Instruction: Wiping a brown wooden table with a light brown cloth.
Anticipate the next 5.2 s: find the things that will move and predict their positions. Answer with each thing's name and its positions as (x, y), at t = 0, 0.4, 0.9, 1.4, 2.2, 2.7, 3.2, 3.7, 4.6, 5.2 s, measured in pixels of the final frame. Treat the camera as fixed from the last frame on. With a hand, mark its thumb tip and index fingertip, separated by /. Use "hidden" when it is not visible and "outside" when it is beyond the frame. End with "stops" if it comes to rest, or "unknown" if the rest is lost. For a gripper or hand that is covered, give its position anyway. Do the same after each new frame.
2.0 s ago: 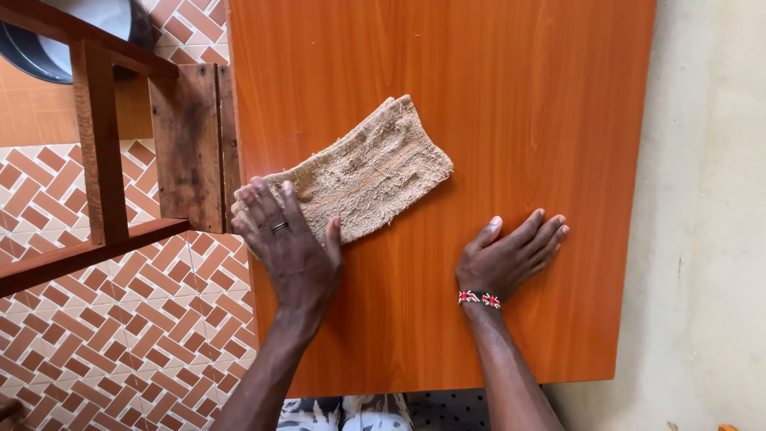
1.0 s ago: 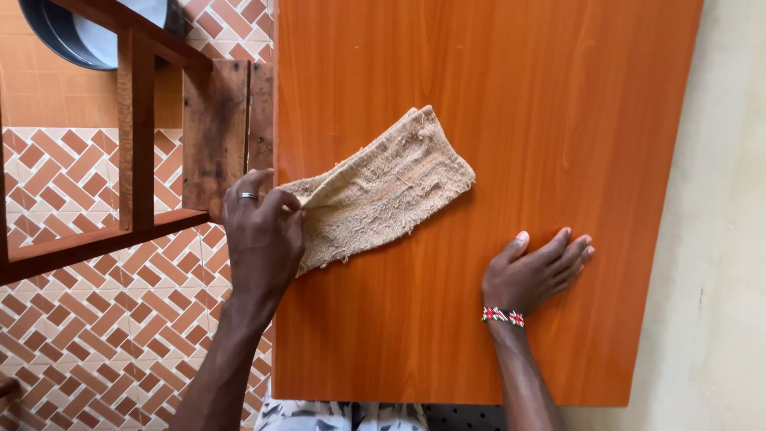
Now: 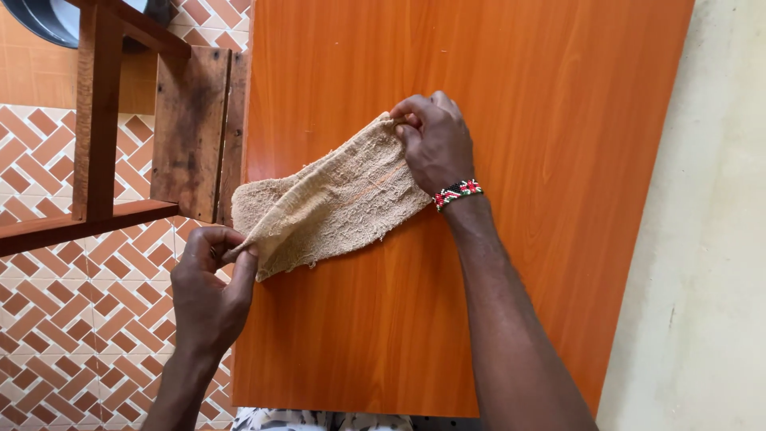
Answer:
light brown cloth: (337, 198) (332, 203) (346, 208) (366, 265) (385, 270) (375, 278) (371, 313) (437, 354) (402, 227) (356, 198)
left hand: (253, 249)/(239, 242) (223, 217)/(202, 203) (248, 213)/(241, 219) (285, 204)/(250, 202) (298, 264)/(279, 252) (273, 292)/(260, 297) (271, 326)/(253, 300) (306, 339)/(312, 323) (362, 301)/(331, 246) (344, 128)/(312, 78)
right hand: (400, 124)/(398, 117) (392, 121)/(391, 102) (424, 142)/(423, 137) (473, 267)/(469, 261) (489, 258)/(503, 250) (455, 326)/(470, 320) (457, 358)/(452, 367) (573, 387)/(591, 366) (383, 234)/(446, 213) (324, 208)/(353, 162)

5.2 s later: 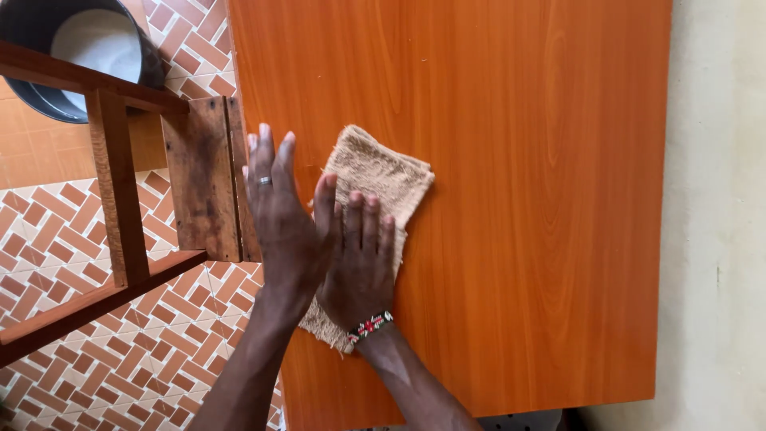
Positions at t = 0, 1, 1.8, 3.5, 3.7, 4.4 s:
light brown cloth: (357, 233) outside (600, 122) hidden hidden (504, 240)
left hand: (328, 177)/(287, 139) (387, 150)/(330, 124) (380, 141)/(328, 106) (371, 143)/(321, 108) (370, 144)/(320, 110) (367, 150)/(321, 115)
right hand: (328, 248)/(346, 201) outside (574, 98)/(634, 86) unknown

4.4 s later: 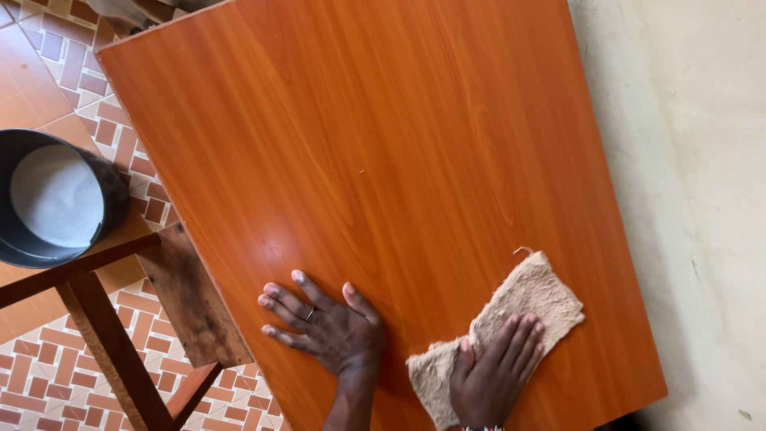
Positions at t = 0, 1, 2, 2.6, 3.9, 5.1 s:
light brown cloth: (497, 339) (570, 249) (576, 385) outside (499, 401) (386, 375)
left hand: (346, 285)/(292, 274) (347, 300)/(296, 288) (328, 291)/(272, 290) (319, 274)/(262, 235) (321, 258)/(280, 219) (315, 259)/(280, 226)
right hand: (464, 338)/(516, 315) (551, 225)/(617, 229) (552, 360)/(601, 368) outside (474, 377)/(523, 379) (340, 385)/(385, 353)

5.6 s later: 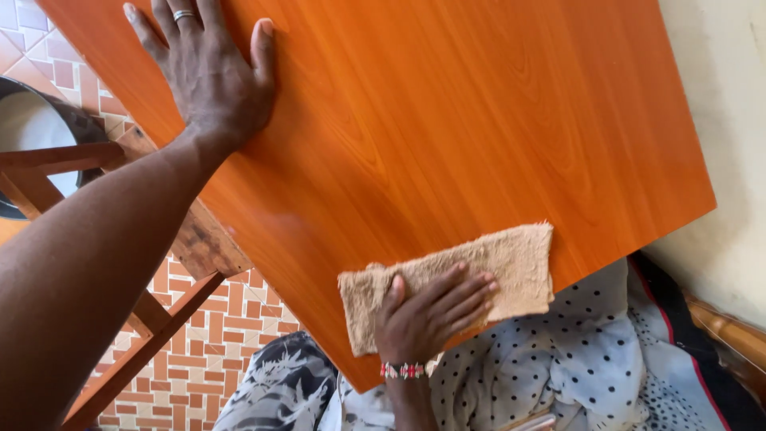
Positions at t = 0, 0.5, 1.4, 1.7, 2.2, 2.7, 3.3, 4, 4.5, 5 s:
light brown cloth: (449, 287) (443, 135) (514, 202) (536, 90) (396, 252) (597, 177) outside (418, 165) (374, 45) outside
left hand: (261, 23)/outside (268, 17)/outside (274, 20)/outside (279, 22)/outside (283, 27)/outside (279, 25)/outside (271, 26)/outside (237, 27)/outside stops
right hand: (404, 276)/(472, 265) (397, 120)/(466, 104) (481, 166)/(551, 175) (507, 50)/(581, 55) (355, 252)/(417, 230) (582, 137)/(644, 151) outside (363, 174)/(416, 129) (307, 51)/outside outside

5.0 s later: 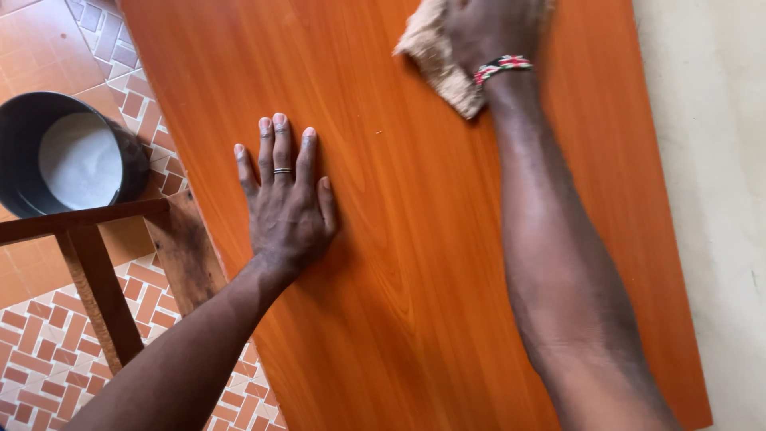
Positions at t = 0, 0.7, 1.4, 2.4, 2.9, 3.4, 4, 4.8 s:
light brown cloth: (461, 48) (410, 256) (406, 106) (415, 264) (523, 200) (364, 213) (364, 213) (382, 247)
left hand: (326, 180)/(308, 130) (324, 180)/(304, 129) (329, 180)/(308, 128) (335, 198)/(312, 147) (334, 199)/(313, 150) (319, 215)/(312, 149) (328, 209)/(312, 153) (379, 277)/(362, 254)
right hand: outside/(473, 7) (375, 270)/(398, 258) (370, 112)/(402, 86) (386, 276)/(414, 249) (491, 179)/(531, 174) (494, 307)/(525, 283) (508, 312)/(554, 295) (517, 310)/(566, 293)

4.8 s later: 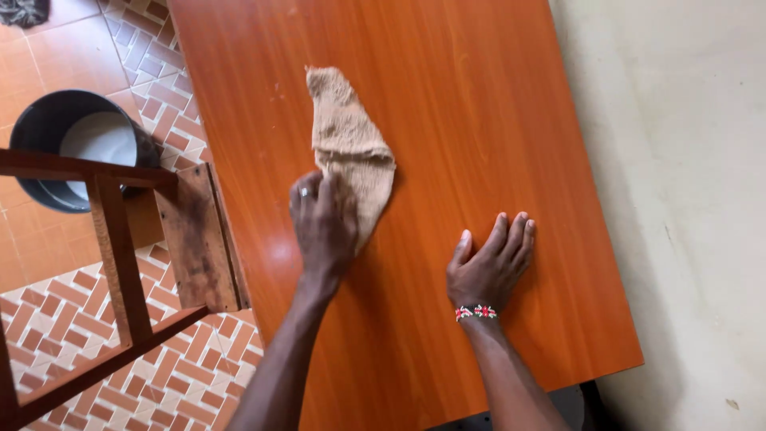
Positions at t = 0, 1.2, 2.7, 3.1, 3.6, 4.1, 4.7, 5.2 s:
light brown cloth: (351, 162) (346, 275) (283, 267) (250, 54) (424, 143) (260, 193) (429, 80) (309, 262)
left hand: (350, 199)/(335, 174) (378, 285)/(350, 245) (306, 256)/(259, 235) (269, 28)/(215, 9) (458, 153)/(435, 113) (260, 167)/(205, 143) (461, 74)/(439, 34) (345, 253)/(289, 226)

